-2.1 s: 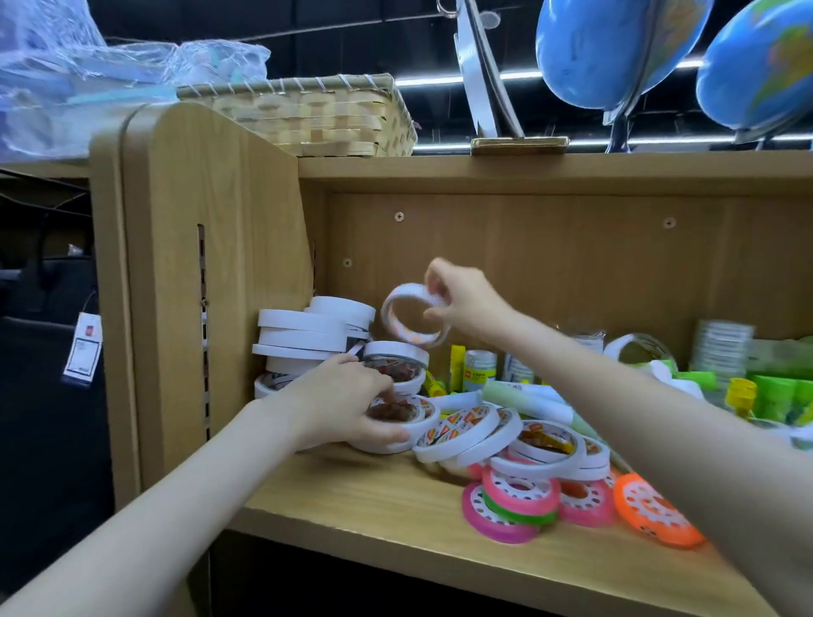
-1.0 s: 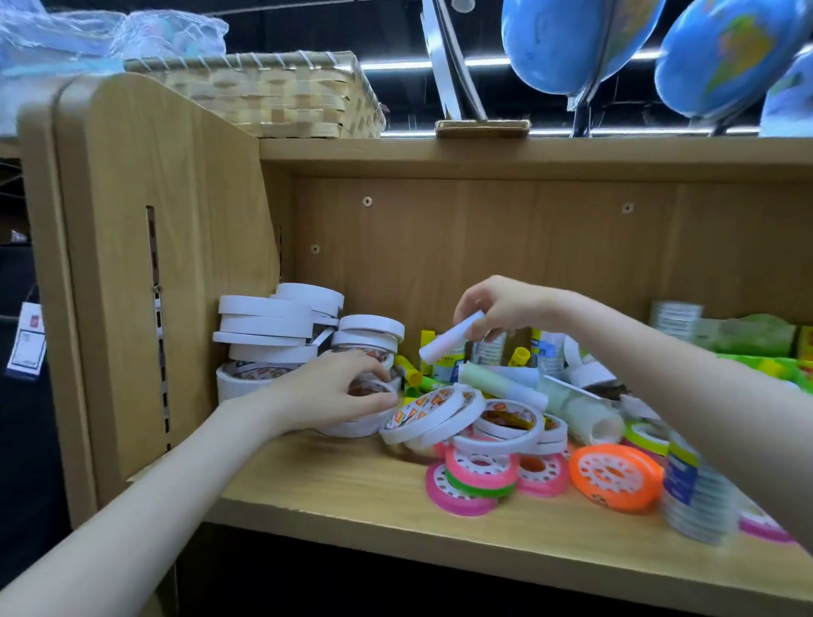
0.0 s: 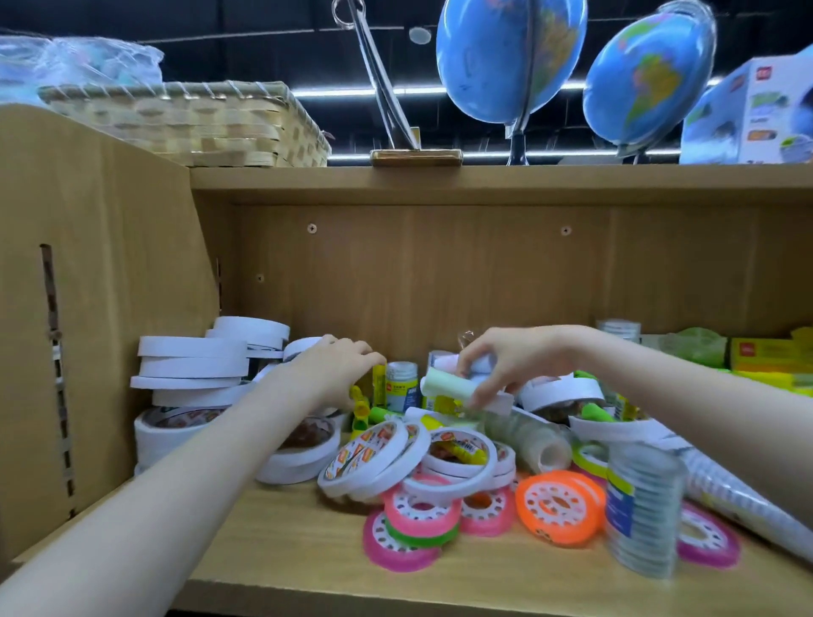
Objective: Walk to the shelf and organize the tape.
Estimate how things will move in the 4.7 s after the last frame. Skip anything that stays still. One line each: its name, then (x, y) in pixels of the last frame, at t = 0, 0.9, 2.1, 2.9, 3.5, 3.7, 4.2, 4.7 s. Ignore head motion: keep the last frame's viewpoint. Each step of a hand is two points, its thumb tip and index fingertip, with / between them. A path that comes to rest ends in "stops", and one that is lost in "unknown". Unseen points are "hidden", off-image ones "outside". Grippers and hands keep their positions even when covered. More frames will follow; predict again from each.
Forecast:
white glue stick: (460, 364) (482, 329) outside hidden hidden hidden hidden outside
pale green glue stick: (464, 389) (477, 354) outside outside stops
green glue stick: (361, 410) (393, 376) (768, 352) (786, 346) (743, 415) stops
left hand: (363, 397)/(390, 353) (397, 365)/(399, 361) (757, 334)/(746, 325) (729, 344)/(735, 347) (662, 367)/(671, 355) (669, 356)/(679, 353) (535, 365)/(546, 363) (499, 390)/(507, 369)
right hand: (468, 407)/(465, 392) (482, 371)/(475, 359) outside (767, 366)/(741, 351) (736, 405)/(739, 393) (726, 400)/(715, 382) (617, 368)/(593, 350) (549, 367)/(543, 371)

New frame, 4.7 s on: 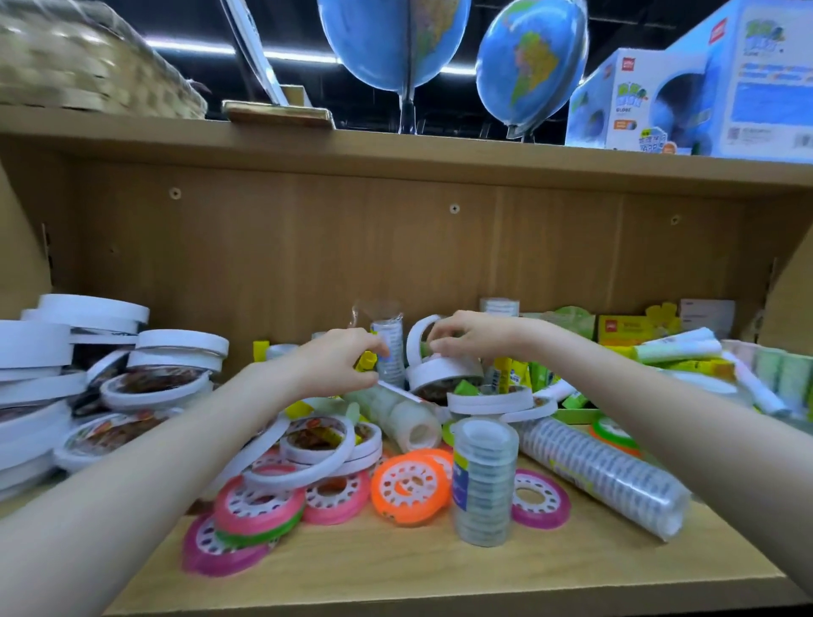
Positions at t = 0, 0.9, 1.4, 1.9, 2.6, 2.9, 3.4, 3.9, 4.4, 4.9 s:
pale pink glue stick: (441, 349) (436, 346) (562, 296) (569, 378) (634, 348) (626, 363) stops
green glue stick: hidden hidden (545, 294) (551, 361) (572, 372) stops
yellow glue stick: hidden hidden hidden hidden hidden (525, 361) (501, 364) (542, 351) (549, 395) (563, 337)
green glue stick: (467, 389) (467, 389) (467, 389) (467, 389) (467, 389) (467, 389) (467, 389) (473, 392) (503, 350) (512, 330)
left hand: (379, 371)/(391, 350) (413, 381)/(433, 363) (451, 325)/(461, 319) (524, 364)/(528, 353) (523, 377)/(527, 365) (501, 361)/(513, 354) (445, 364)/(459, 356) (467, 392)/(480, 385) (493, 333)/(486, 338) (497, 320)/(499, 321)
right hand: (431, 346)/(429, 350) (433, 357)/(418, 347) (586, 303)/(559, 295) (584, 371)/(559, 366) (652, 353)/(652, 343) (641, 348)/(638, 347) (495, 371)/(485, 363) (549, 332)/(560, 325) (561, 366)/(556, 358) (580, 359)/(587, 363)

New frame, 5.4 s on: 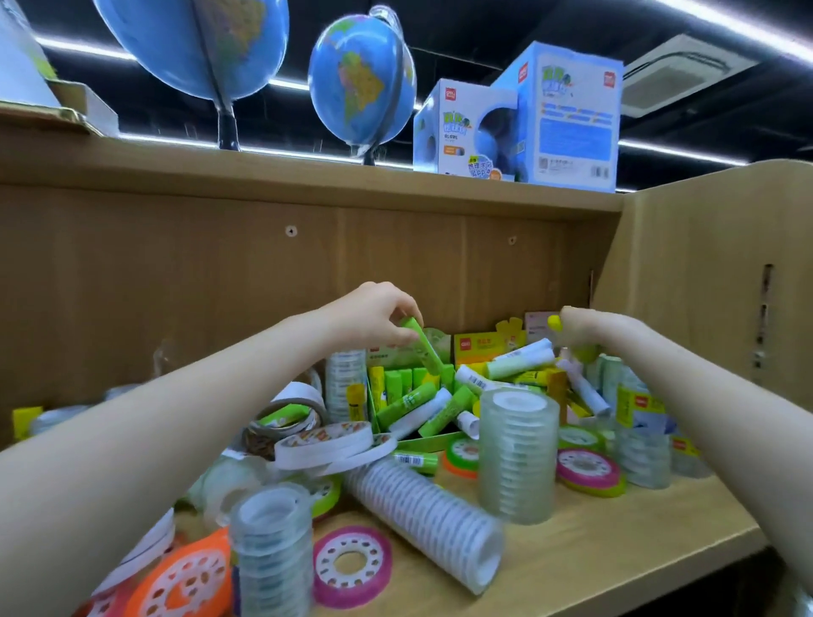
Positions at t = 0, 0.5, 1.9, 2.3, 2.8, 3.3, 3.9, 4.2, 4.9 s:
yellow glue stick: (558, 324) (597, 410) (597, 410) hidden hidden hidden hidden hidden hidden
green glue stick: (426, 346) (430, 362) (453, 368) stops
pair of white tape rolls: (330, 448) (330, 448) (330, 448) (325, 450) (337, 379) (338, 422) (331, 416) (319, 430) (347, 488)
pair of wide white tape rolls: (285, 413) (285, 413) (285, 413) (285, 413) (285, 413) (283, 405) (276, 382) (184, 361) (175, 414)
left hand: (419, 334)/(423, 329) (428, 350)/(431, 345) (340, 374)/(349, 378) (237, 425)/(251, 427) (210, 425)/(230, 399) (274, 407)/(274, 380) (265, 410)/(275, 373) (166, 393)/(181, 345) (160, 445)/(183, 395)
right hand: (561, 344)/(570, 344) (571, 370)/(562, 370) (452, 345)/(445, 339) (356, 481)/(343, 455) (352, 391)/(355, 385) (353, 414)/(356, 408) (338, 389)/(308, 359) (320, 395)/(295, 386) (355, 528)/(322, 478)

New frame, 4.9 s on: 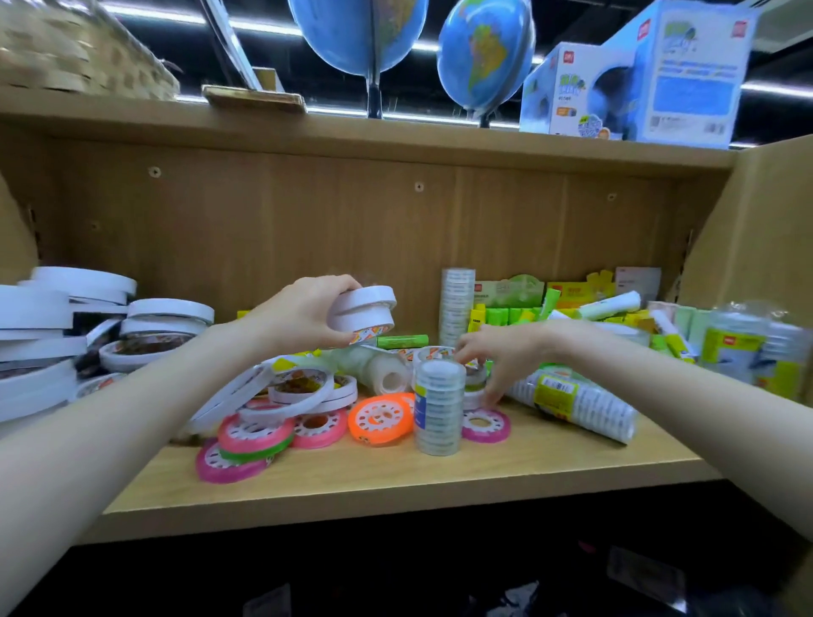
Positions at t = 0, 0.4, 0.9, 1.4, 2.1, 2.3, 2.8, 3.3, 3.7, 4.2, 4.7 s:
pair of white tape rolls: (471, 379) (473, 365) (448, 291) (215, 232) (157, 288) stops
pair of wide white tape rolls: (362, 313) (358, 317) (335, 295) (68, 299) (87, 329) (59, 231) (79, 274) (61, 266) stops
white tape rolls with orange labels: (231, 397) (231, 397) (231, 397) (231, 397) (231, 397) (231, 397) (231, 397) (238, 391) (225, 370) (236, 362) (163, 305)
bunch of thin white tape rolls: (300, 393) (300, 393) (300, 393) (300, 393) (300, 393) (300, 393) (300, 393) (301, 396) (315, 358) (326, 325) (285, 321)
left hand: (353, 332)/(363, 302) (348, 335)/(359, 302) (329, 318)/(331, 277) (72, 343)/(92, 272) (83, 354)/(108, 290) (66, 262)/(75, 196) (41, 248)/(74, 244) (228, 421)/(214, 420) (221, 380)/(207, 391) (238, 367)/(227, 378) (151, 320)/(163, 324)
right hand: (476, 406)/(446, 376) (484, 374)/(469, 359) (470, 309)/(472, 307) (242, 247)/(242, 237) (248, 277)/(238, 269) (254, 259)/(241, 258) (257, 334)/(239, 332) (329, 411)/(327, 398) (333, 335)/(332, 338) (343, 306)/(343, 305) (310, 299)/(307, 303)

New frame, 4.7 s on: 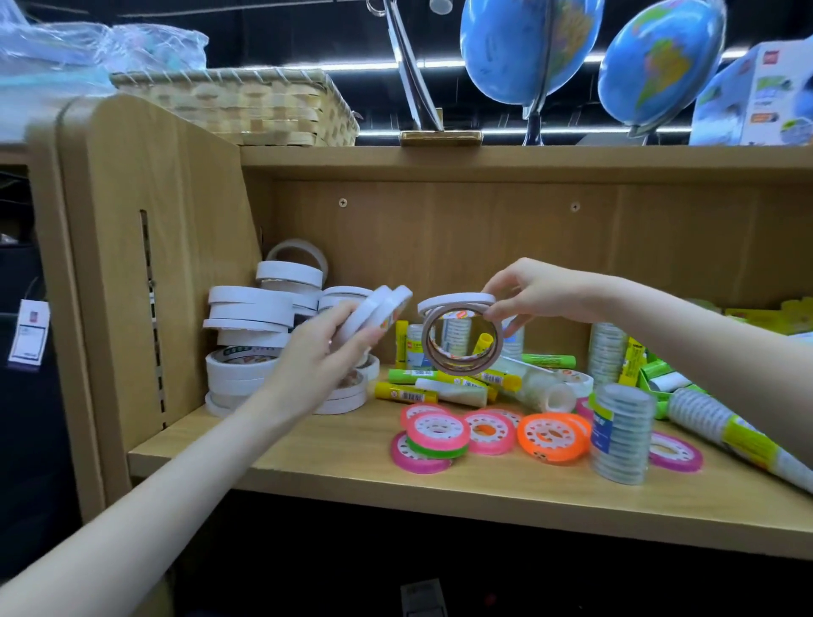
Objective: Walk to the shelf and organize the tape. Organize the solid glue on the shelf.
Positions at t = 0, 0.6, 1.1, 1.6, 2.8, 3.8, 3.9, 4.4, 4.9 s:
white tape rolls with orange labels: (373, 314) (326, 377) (339, 358) (337, 368) (336, 369) (326, 368) stops
bunch of thin white tape rolls: (460, 333) (443, 333) (428, 317) (346, 274) (353, 275) stops
bunch of green and yellow glue sticks: (429, 388) (429, 388) (429, 388) (429, 388) (436, 367) (452, 364) (461, 325) (591, 337) (608, 339)
left hand: (378, 327)/(379, 330) (343, 404)/(331, 405) (337, 375)/(339, 365) (349, 373)/(335, 361) (335, 341)/(336, 344) (433, 433)/(434, 398) (438, 415)/(434, 391) (486, 402)/(493, 383) (458, 397)/(469, 378)
right hand: (482, 315)/(477, 318) (465, 317)/(462, 320) (446, 302)/(444, 302) (359, 289)/(355, 264) (399, 365)/(405, 359) (429, 351)/(435, 342) (442, 308)/(446, 302) (549, 332)/(542, 331) (566, 329)/(558, 329)

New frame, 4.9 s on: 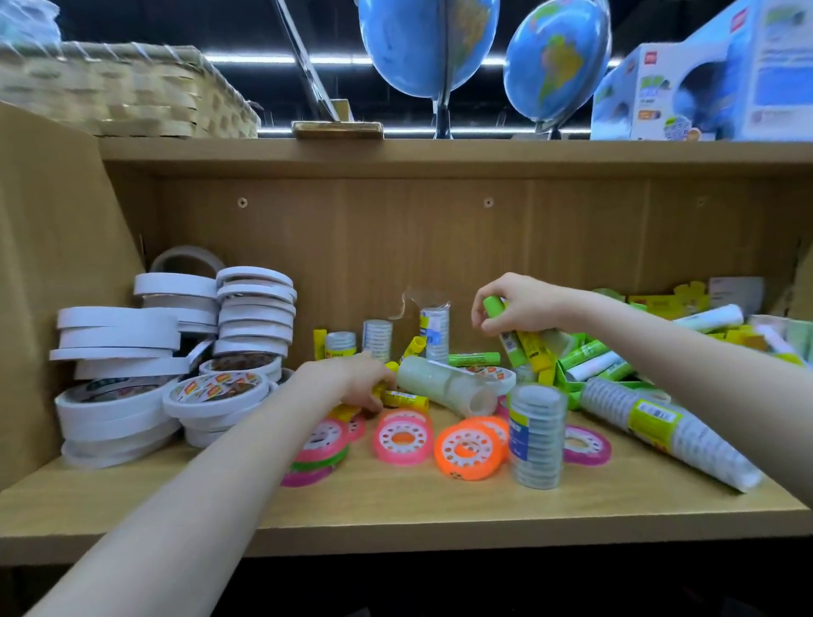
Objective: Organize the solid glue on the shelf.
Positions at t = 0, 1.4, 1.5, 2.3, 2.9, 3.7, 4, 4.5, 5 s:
bunch of green and yellow glue sticks: (518, 337) (755, 316) (755, 321) (812, 387) stops
yellow glue stick: (404, 401) (646, 282) (648, 284) (637, 295) (627, 272) hidden hidden hidden hidden
yellow glue stick: (349, 410) (585, 320) (587, 322) (599, 342) (595, 323) (615, 313) (632, 296) hidden hidden
yellow glue stick: (387, 371) (629, 264) (631, 265) (618, 285) (588, 272) (594, 273) (594, 275) (601, 300) hidden
left hand: (380, 408)/(393, 386) (633, 294)/(628, 283) (636, 296)/(628, 284) (631, 312)/(621, 299) (607, 293)/(604, 287) (618, 290)/(613, 279) (586, 283)/(606, 288) (548, 341)/(567, 333) (578, 344)/(590, 322)
right hand: (481, 328)/(472, 329) (717, 302)/(740, 285) (714, 306)/(738, 290) (710, 289)/(702, 291) (631, 281)/(633, 273) (624, 311)/(624, 299) (647, 305)/(638, 292) (618, 299)/(597, 290) (625, 294)/(606, 301)

